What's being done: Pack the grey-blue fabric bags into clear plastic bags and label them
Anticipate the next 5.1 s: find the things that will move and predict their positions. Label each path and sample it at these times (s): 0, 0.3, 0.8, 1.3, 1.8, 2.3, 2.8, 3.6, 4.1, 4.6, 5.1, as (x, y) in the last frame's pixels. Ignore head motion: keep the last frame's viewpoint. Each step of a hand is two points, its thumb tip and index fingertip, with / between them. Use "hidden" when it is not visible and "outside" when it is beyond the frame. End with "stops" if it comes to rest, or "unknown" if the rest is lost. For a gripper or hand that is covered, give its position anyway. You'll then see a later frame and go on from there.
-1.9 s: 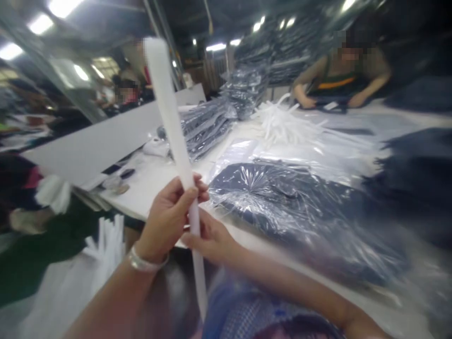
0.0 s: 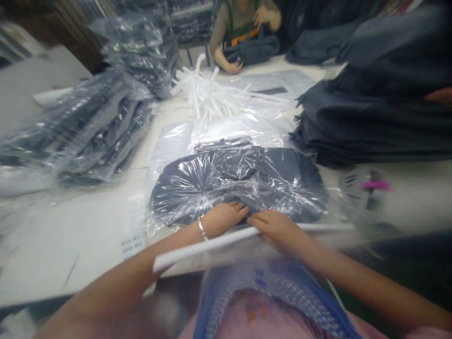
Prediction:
white foam strip: (244, 234) (250, 239) (257, 242) (323, 223) (301, 225) (274, 218) (281, 211) (264, 214) (265, 216) (264, 221) (262, 209)
grey-blue bag in clear plastic: (239, 185) (240, 189) (244, 189) (243, 193) (240, 196) (234, 194) (235, 194) (241, 201) (250, 210) (252, 208) (251, 203)
left hand: (242, 218)/(250, 214) (241, 225)/(256, 210) (234, 197)/(242, 191) (235, 196)/(242, 191) (236, 198)/(242, 193) (236, 198)/(242, 191) (234, 197)/(243, 188) (243, 212)/(252, 207) (248, 219)/(259, 210) (243, 217)/(258, 213) (249, 205)/(255, 198)
right hand: (259, 230)/(247, 224) (258, 235)/(249, 233) (262, 237)/(251, 234) (352, 242)/(332, 217) (245, 215)/(244, 208) (292, 227)/(276, 214) (241, 208)/(234, 202) (288, 219)/(280, 211) (271, 223)/(268, 211) (277, 222)/(268, 219) (279, 227)/(272, 227)

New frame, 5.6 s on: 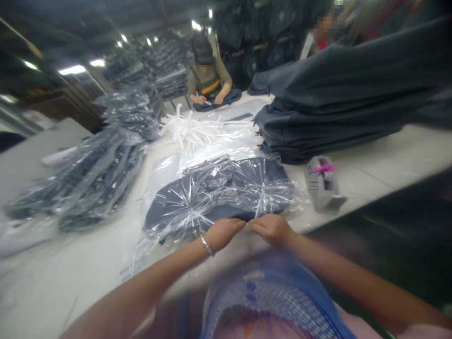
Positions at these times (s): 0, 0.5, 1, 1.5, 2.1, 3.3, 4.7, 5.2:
left hand: (238, 227)/(246, 226) (235, 215)/(238, 214) (250, 214)/(253, 217) (231, 229)/(231, 224) (217, 231)/(219, 221) (215, 214)/(209, 220) (237, 229)/(237, 210) (223, 213)/(231, 200)
right hand: (254, 227)/(250, 228) (252, 225)/(247, 227) (254, 223)/(248, 224) (240, 213)/(237, 198) (251, 227)/(244, 217) (247, 201)/(251, 200) (255, 227)/(257, 225) (248, 221)/(247, 209)

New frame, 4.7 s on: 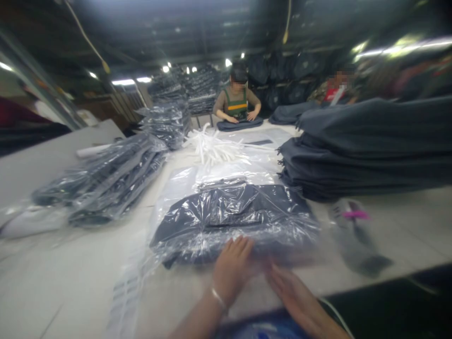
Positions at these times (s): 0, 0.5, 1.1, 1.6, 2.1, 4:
grey-blue bag in clear plastic: (233, 224) (237, 220) (234, 202) (170, 194) (173, 223) (76, 176)
left hand: (250, 265)/(253, 242) (237, 241)/(247, 227) (222, 210)/(226, 194) (160, 141)/(157, 143) unknown
right hand: (275, 269)/(276, 267) (266, 258)/(264, 243) (255, 216)/(254, 208) unknown

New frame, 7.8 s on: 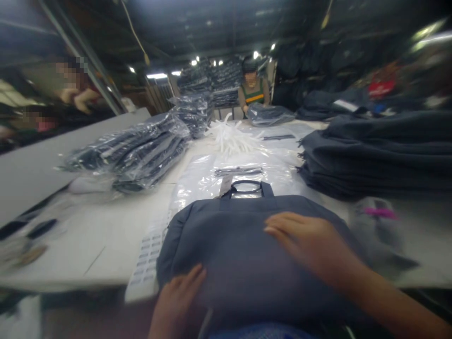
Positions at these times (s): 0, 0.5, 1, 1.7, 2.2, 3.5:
grey-blue fabric bag: (254, 259) (264, 246) (264, 246) (264, 246) (264, 246) (262, 256)
paper hang tag: hidden (227, 181) (222, 192) (226, 188) (228, 214) hidden
left hand: (182, 293)/(204, 273) (187, 272)/(206, 259) (219, 198)/(226, 188) (223, 190)/(225, 190) (222, 208)/(217, 201) (227, 220)/(228, 208)

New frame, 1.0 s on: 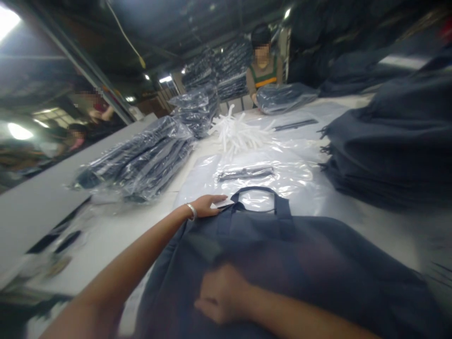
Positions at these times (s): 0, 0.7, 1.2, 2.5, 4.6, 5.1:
grey-blue fabric bag: (272, 278) (272, 278) (272, 278) (270, 296) (264, 316) hidden
paper hang tag: (222, 203) (224, 202) (223, 239) hidden (207, 258) hidden
left hand: (219, 212)/(228, 198) (220, 204)/(224, 202) (219, 228)/(215, 216) (225, 244)/(227, 228) outside/(274, 298) unknown
right hand: (196, 309)/(207, 304) (195, 308)/(204, 301) (230, 227)/(236, 235) (259, 317)/(242, 291) unknown

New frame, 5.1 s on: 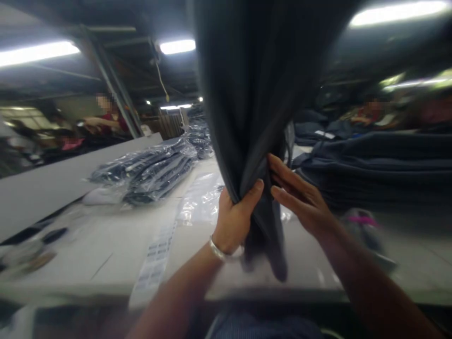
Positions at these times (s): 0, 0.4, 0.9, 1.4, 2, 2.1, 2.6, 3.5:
grey-blue fabric bag: (258, 104) (245, 227) (247, 245) (249, 253) (248, 249) (246, 250) (251, 244) (261, 226)
right hand: (271, 191)/(270, 159) (240, 238)/(229, 223) (248, 270)/(233, 257) (255, 196)/(261, 191) (258, 254)/(248, 246) (261, 256)/(252, 253) (229, 206)/(225, 211) (217, 228)/(216, 234)

